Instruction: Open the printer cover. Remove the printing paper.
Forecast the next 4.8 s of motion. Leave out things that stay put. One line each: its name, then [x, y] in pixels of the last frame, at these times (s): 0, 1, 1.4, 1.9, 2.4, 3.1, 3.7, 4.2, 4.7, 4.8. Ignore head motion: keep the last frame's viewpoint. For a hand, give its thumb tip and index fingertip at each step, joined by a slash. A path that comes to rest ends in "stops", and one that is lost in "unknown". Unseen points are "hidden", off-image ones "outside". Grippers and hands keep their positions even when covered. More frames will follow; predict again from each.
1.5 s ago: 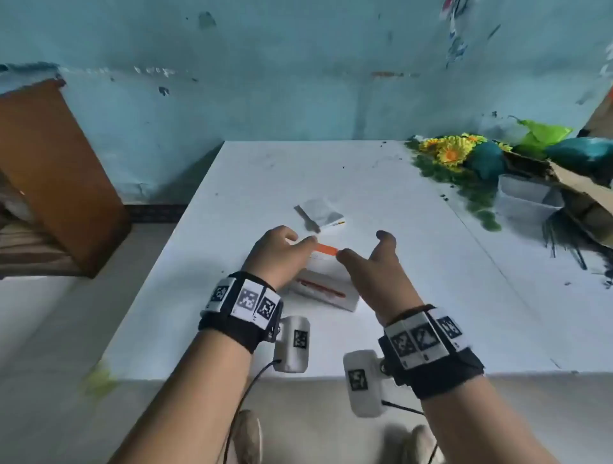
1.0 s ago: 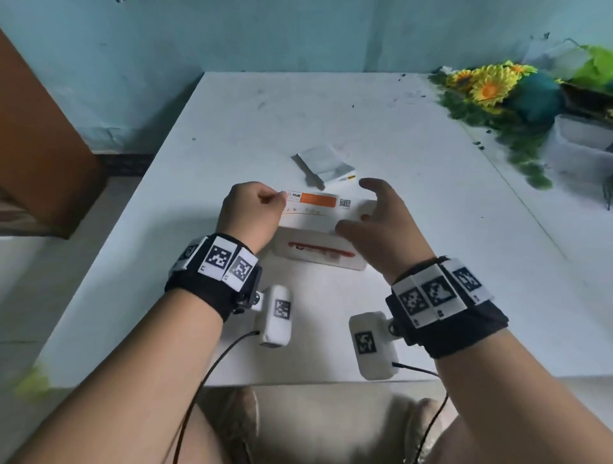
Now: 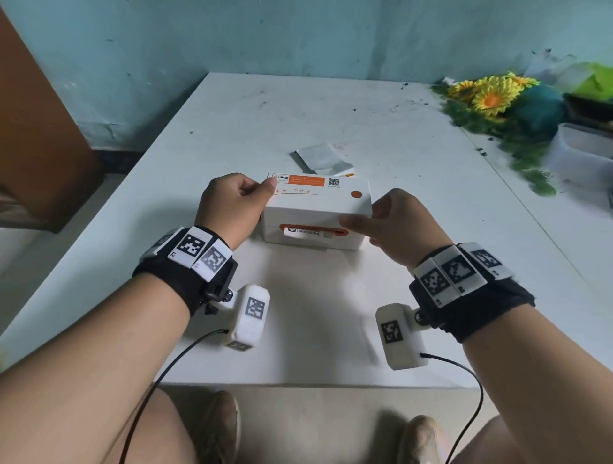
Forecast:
white and orange label printer: [316, 210] [321, 202] [321, 203] [319, 201] [320, 202] [323, 214] [322, 240] [327, 228] [334, 216] [336, 215]
left hand: [273, 176]/[265, 200] [290, 220]/[264, 210] [288, 222]/[264, 209] [287, 220]/[263, 208] [290, 213]/[265, 205] [297, 189]/[265, 218] [294, 229]/[274, 241] [281, 241]/[284, 223] [291, 242]/[291, 212] [294, 242]/[295, 214]
right hand: [340, 216]/[374, 220] [346, 202]/[371, 203] [346, 205]/[371, 205] [345, 204]/[373, 205] [344, 204]/[371, 205] [359, 179]/[381, 198] [367, 214]/[369, 222] [380, 208]/[382, 199] [377, 210]/[371, 202] [374, 215]/[368, 210]

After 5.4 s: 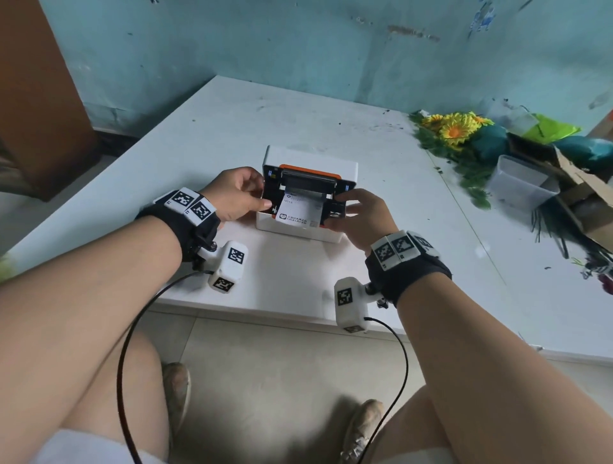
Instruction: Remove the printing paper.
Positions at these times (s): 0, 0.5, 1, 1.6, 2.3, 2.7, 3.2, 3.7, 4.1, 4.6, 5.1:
white and orange label printer: [307, 194] [306, 194] [303, 189] [303, 182] [307, 184] [313, 188] [313, 187] [301, 202] [310, 198] stops
printed shipping label with barcodes: [300, 209] [300, 209] [300, 209] [293, 198] [291, 200] [298, 202] [299, 202] [310, 181] [305, 173] [311, 119] [359, 150]
left hand: [263, 210]/[261, 191] [268, 207]/[274, 186] [270, 202]/[275, 183] [267, 198]/[275, 186] [266, 202]/[280, 188] [270, 206]/[285, 194] [271, 208]/[287, 198] [275, 175]/[281, 188] [286, 153]/[286, 170] [296, 156]/[313, 139] [333, 177]/[363, 174]
right hand: [327, 222]/[335, 200] [346, 216]/[341, 199] [343, 208]/[339, 183] [280, 218]/[283, 193] [302, 222]/[282, 210] [304, 224]/[288, 216] [304, 218]/[279, 209] [329, 173]/[315, 166] [322, 175]/[308, 172] [342, 185]/[315, 182] [376, 182]/[372, 177]

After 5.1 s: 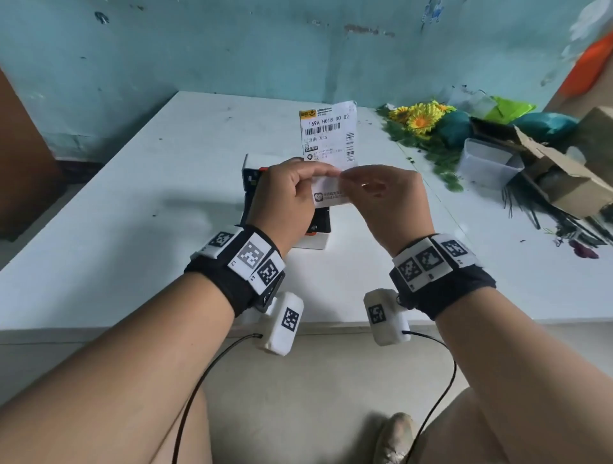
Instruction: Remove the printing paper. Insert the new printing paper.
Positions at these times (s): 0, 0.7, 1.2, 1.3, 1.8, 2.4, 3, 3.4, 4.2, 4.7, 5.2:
white and orange label printer: [283, 201] [283, 201] [283, 201] [283, 201] [284, 204] [291, 191] [331, 194] [349, 194] [373, 185] stops
printed shipping label with barcodes: [329, 151] [378, 230] [373, 239] stops
left hand: [306, 181]/[336, 174] [373, 204]/[377, 220] [362, 214]/[364, 220] [350, 210]/[353, 217] [250, 199]/[241, 207] [254, 199]/[251, 204] [305, 198]/[307, 201] [305, 203]/[310, 196] [257, 155]/[261, 160] [271, 150]/[277, 164] [269, 145]/[273, 154]
right hand: [349, 181]/[344, 176] [395, 240]/[401, 224] [373, 222]/[398, 223] [363, 220]/[386, 221] [316, 216]/[313, 211] [318, 188]/[317, 190] [329, 222]/[343, 200] [331, 221]/[355, 213] [303, 169]/[308, 173] [300, 149]/[296, 154] [293, 157]/[299, 160]

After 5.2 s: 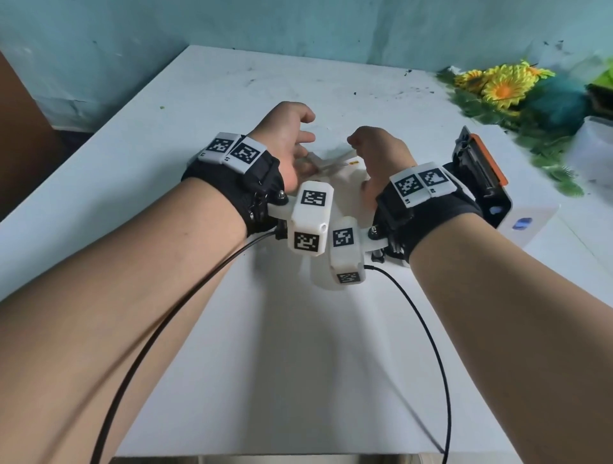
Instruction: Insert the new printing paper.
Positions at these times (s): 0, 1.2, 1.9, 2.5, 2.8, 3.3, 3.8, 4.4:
white and orange label printer: [492, 196] [492, 196] [492, 196] [462, 217] [451, 212] [423, 235] [364, 250] [337, 242]
folded stack of white label paper: [335, 163] [348, 136] [378, 167] [386, 178] [375, 171] [331, 156] [312, 153] [334, 159]
left hand: [315, 122]/[316, 135] [330, 138]/[344, 158] [335, 172]/[349, 184] [341, 170]/[359, 185] [332, 171]/[349, 183] [294, 165]/[303, 168] [276, 169]/[284, 175] [286, 190]/[311, 207]
right hand: [350, 141]/[354, 145] [374, 172]/[363, 170] [402, 204]/[387, 204] [538, 174]/[572, 160] [488, 204]/[542, 164] [513, 232]/[491, 178] [452, 260]/[396, 195] [360, 249]/[350, 234]

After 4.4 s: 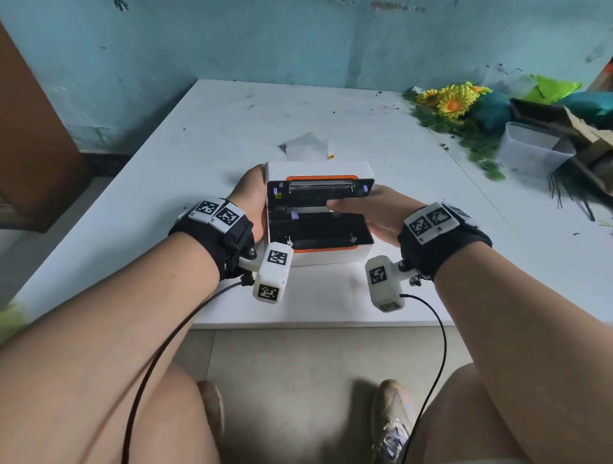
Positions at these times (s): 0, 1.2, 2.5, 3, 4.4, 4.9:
left hand: [282, 176]/[298, 185] [264, 146]/[297, 173] [278, 149]/[300, 176] stops
right hand: [330, 208]/[324, 200] [327, 209]/[327, 196] [345, 170]/[317, 183] [343, 170]/[321, 178] stops

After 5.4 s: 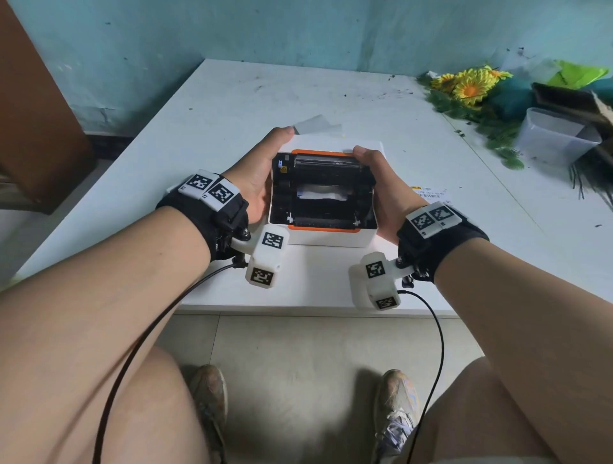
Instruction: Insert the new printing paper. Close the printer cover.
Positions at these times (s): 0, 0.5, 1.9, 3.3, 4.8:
folded stack of white label paper: [317, 126] [317, 126] [316, 127] [321, 201] [325, 204]
left hand: [298, 137]/[308, 166] [295, 134]/[303, 164] [283, 122]/[306, 162] [288, 122]/[304, 162] [283, 128]/[299, 163]
right hand: [353, 152]/[333, 161] [355, 151]/[336, 162] [359, 139]/[337, 171] [361, 135]/[340, 170] [359, 138]/[345, 167]

